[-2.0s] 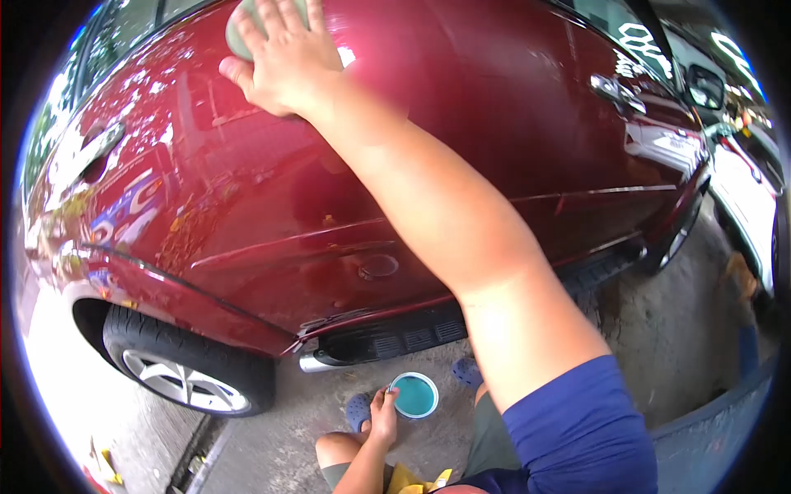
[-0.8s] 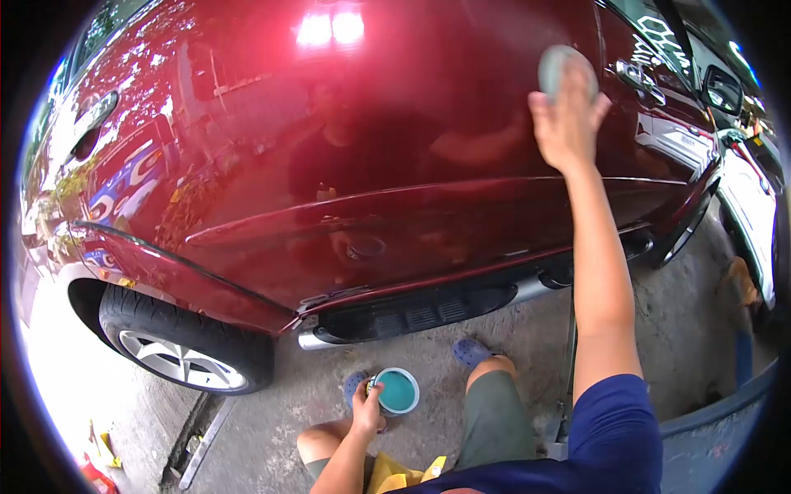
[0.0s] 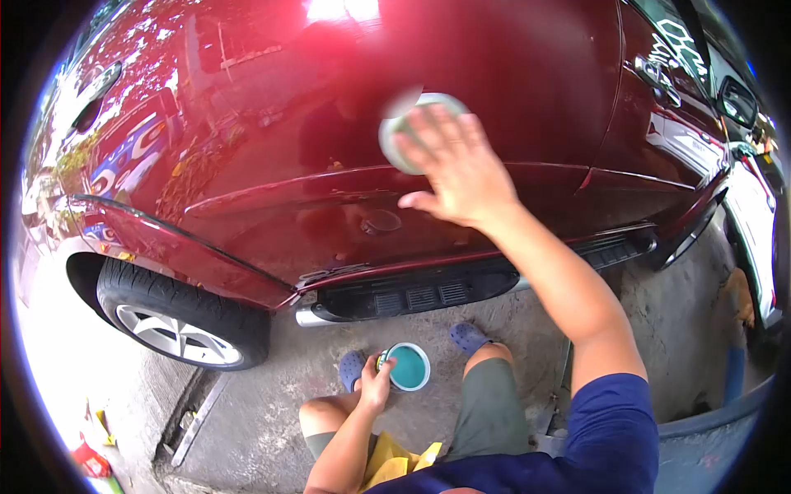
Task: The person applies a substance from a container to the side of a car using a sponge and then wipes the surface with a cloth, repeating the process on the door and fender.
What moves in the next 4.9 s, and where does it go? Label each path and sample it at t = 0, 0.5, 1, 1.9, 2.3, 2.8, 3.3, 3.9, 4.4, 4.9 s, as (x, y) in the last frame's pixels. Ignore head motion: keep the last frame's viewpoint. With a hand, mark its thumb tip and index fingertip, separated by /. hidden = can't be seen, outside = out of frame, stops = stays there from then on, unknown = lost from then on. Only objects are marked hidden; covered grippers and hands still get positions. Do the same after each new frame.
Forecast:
round pale green sponge pad: (423, 132) (384, 75) (482, 145) (576, 138) (575, 182) (416, 354) (393, 364) (356, 208) (572, 191) (353, 231)
round tin of teal car wax: (405, 367) (397, 359) (388, 370) (389, 370) (407, 360) (399, 348) (387, 359) (378, 344) (382, 349) (384, 346)
left hand: (390, 360)/(383, 355) (379, 354)/(375, 346) (373, 361)/(370, 355) (378, 362)/(372, 357) (395, 352)/(392, 347) (382, 345)/(384, 340) (374, 356)/(370, 350) (352, 345)/(361, 341) (356, 349)/(364, 344) (362, 345)/(366, 343)
right hand: (403, 204)/(400, 129) (316, 125)/(375, 49) (453, 203)/(463, 139) (535, 167)/(577, 121) (547, 199)/(580, 169) (426, 373)/(420, 354) (406, 376)/(394, 365) (363, 232)/(343, 223) (564, 202)/(582, 188) (335, 251)/(339, 249)

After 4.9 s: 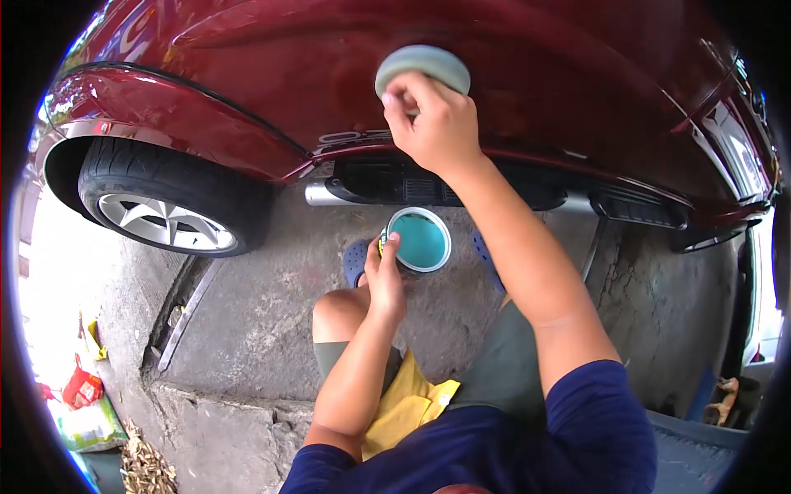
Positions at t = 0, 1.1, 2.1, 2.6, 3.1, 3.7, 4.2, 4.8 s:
round pale green sponge pad: (423, 73) (536, 155) (465, 144) (520, 134) (577, 118) (615, 140) (666, 139) (537, 195)
round tin of teal car wax: (417, 241) (417, 240) (440, 233) (432, 237) (440, 239) (443, 245) (443, 248) (430, 247)
left hand: (390, 235)/(392, 234) (391, 234)/(390, 231) (417, 227)/(413, 227) (407, 229)/(406, 227) (420, 230)/(414, 231) (417, 234)/(418, 234) (421, 239)/(421, 237) (414, 238)/(404, 236)
right hand: (389, 96)/(396, 94) (520, 159)/(522, 151) (451, 149)/(456, 149) (503, 138)/(512, 146) (560, 121)/(569, 132) (600, 142)/(606, 150) (657, 140)/(665, 137) (537, 212)/(543, 210)

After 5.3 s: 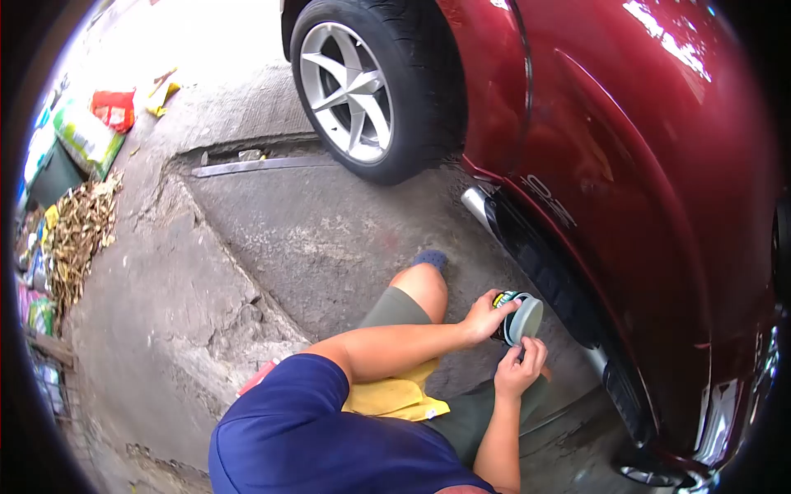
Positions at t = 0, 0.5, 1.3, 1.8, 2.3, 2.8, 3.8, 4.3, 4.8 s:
round pale green sponge pad: (528, 320) (524, 342) (504, 356) (498, 361) (470, 364) (475, 368) (512, 359) (518, 283) (520, 288)
round tin of teal car wax: (515, 316) (517, 336) (499, 353) (496, 358) (471, 363) (478, 368) (511, 358) (513, 283) (515, 286)
yellow microfiber cloth: (394, 394) (394, 394) (394, 394) (394, 394) (394, 394) (394, 394) (394, 394) (406, 401) (411, 398)
left hand: (518, 301)/(507, 298) (523, 339)/(512, 315) (497, 348)/(490, 333) (497, 346)/(492, 332) (580, 257)/(562, 210) (585, 271)/(579, 228) (513, 361)/(514, 330) (514, 279)/(495, 268) (513, 288)/(498, 269)
right hand: (521, 346)/(524, 339) (508, 364)/(509, 355) (512, 391)/(516, 390) (516, 366)/(504, 354) (482, 363)/(486, 356) (485, 365)/(491, 359) (531, 365)/(521, 354) (419, 395)/(425, 385) (429, 402)/(425, 379)

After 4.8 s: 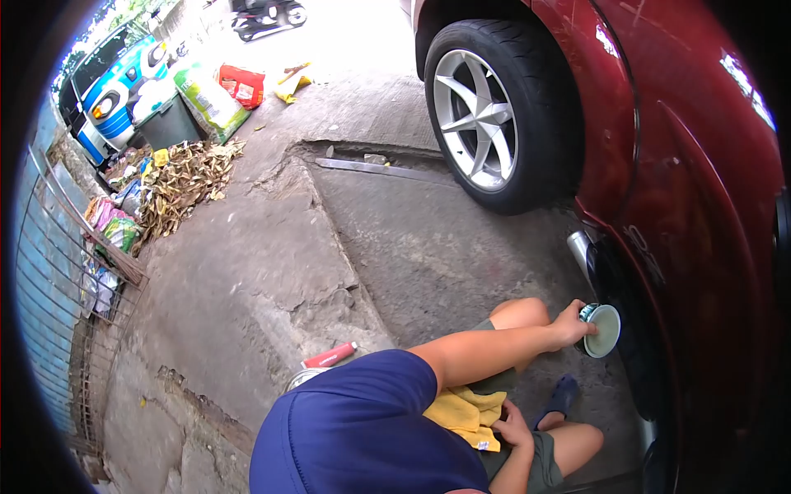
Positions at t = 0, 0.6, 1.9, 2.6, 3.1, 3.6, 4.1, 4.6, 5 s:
round pale green sponge pad: (602, 331) (593, 325) (592, 309) (594, 315) (595, 329) (606, 336) (594, 327) (594, 330) (593, 319)
round tin of teal car wax: (598, 329) (591, 324) (590, 308) (592, 315) (593, 328) (603, 336) (592, 327) (593, 329) (592, 318)
yellow microfiber cloth: (468, 415) (520, 418) hidden hidden hidden hidden hidden hidden hidden
left hand: (596, 329)/(586, 310) (590, 322)/(579, 309) (588, 304)/(577, 293) (590, 310)/(581, 300) (594, 323)/(586, 307) (603, 331)/(596, 319) (593, 323)/(587, 307) (591, 323)/(586, 309) (591, 311)/(583, 297)
right hand: (486, 421)/(489, 399) (584, 411)/(577, 399) unknown

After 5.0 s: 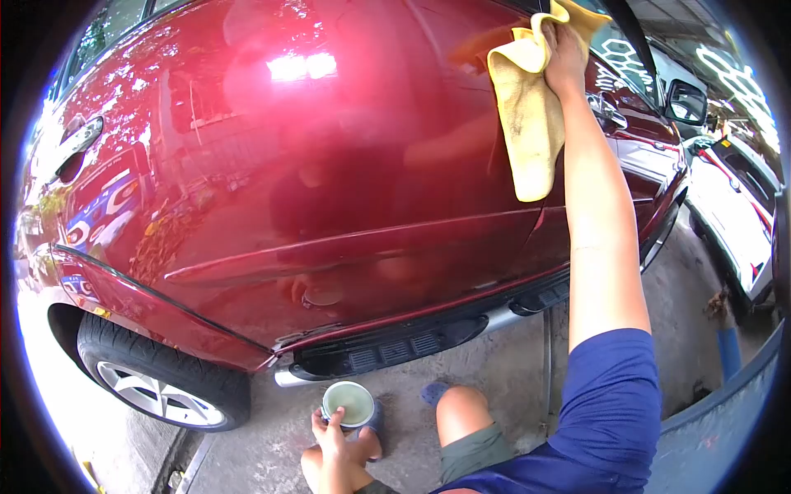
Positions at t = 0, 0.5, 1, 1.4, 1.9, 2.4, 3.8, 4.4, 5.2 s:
round pale green sponge pad: (349, 404) (361, 402) (362, 403) (362, 404) (361, 402) (358, 403) (390, 403) (364, 408) (359, 408)
round tin of teal car wax: (347, 405) (359, 403) (361, 404) (359, 405) (360, 403) (356, 404) (385, 403) (358, 409) (353, 409)
yellow microfiber cloth: (534, 99) (456, 203) (486, 343) (504, 276) (480, 173) (514, 173) (365, 239) (430, 254) (501, 206)
left hand: (338, 408)/(327, 406) (352, 406)/(340, 405) (352, 410)/(341, 407) (352, 409)/(340, 406) (352, 405)/(339, 402) (347, 406)/(334, 402) (381, 407)/(366, 401) (357, 412)/(338, 407) (350, 412)/(333, 406)
right hand: (533, 32)/(555, 19) (461, 174)/(483, 132) (515, 341)/(514, 343) (523, 211)/(529, 195) (493, 85)/(503, 59) (537, 113)/(555, 103) (286, 256)/(276, 200) (379, 257)/(391, 224) (442, 214)/(475, 170)

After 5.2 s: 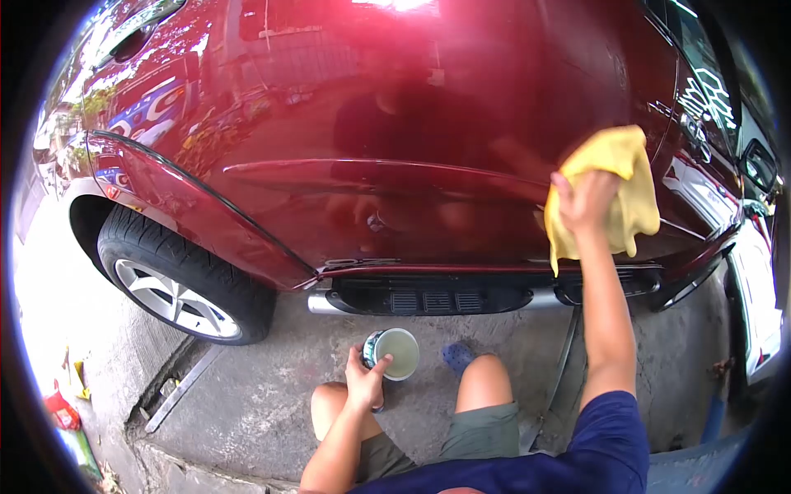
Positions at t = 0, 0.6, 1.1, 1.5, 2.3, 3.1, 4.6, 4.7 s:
round pale green sponge pad: (398, 353) (396, 357) (418, 354) (397, 358) (404, 360) (402, 359) stops
round tin of teal car wax: (392, 353) (391, 356) (414, 353) (392, 357) (399, 359) (397, 358) stops
yellow microfiber cloth: (606, 191) (610, 182) (480, 99) (611, 154) (471, 91) (415, 162) (608, 116) (650, 144)
left hand: (389, 356)/(371, 345) (386, 360)/(369, 348) (410, 355)/(391, 344) (390, 361)/(371, 348) stops
right hand: (550, 179)/(588, 148) (611, 141)/(631, 112) (334, 67)/outside (600, 90)/(615, 60) (363, 5)/outside (336, 150)/(359, 85) (615, 23)/(629, 18) (661, 62)/(682, 61)

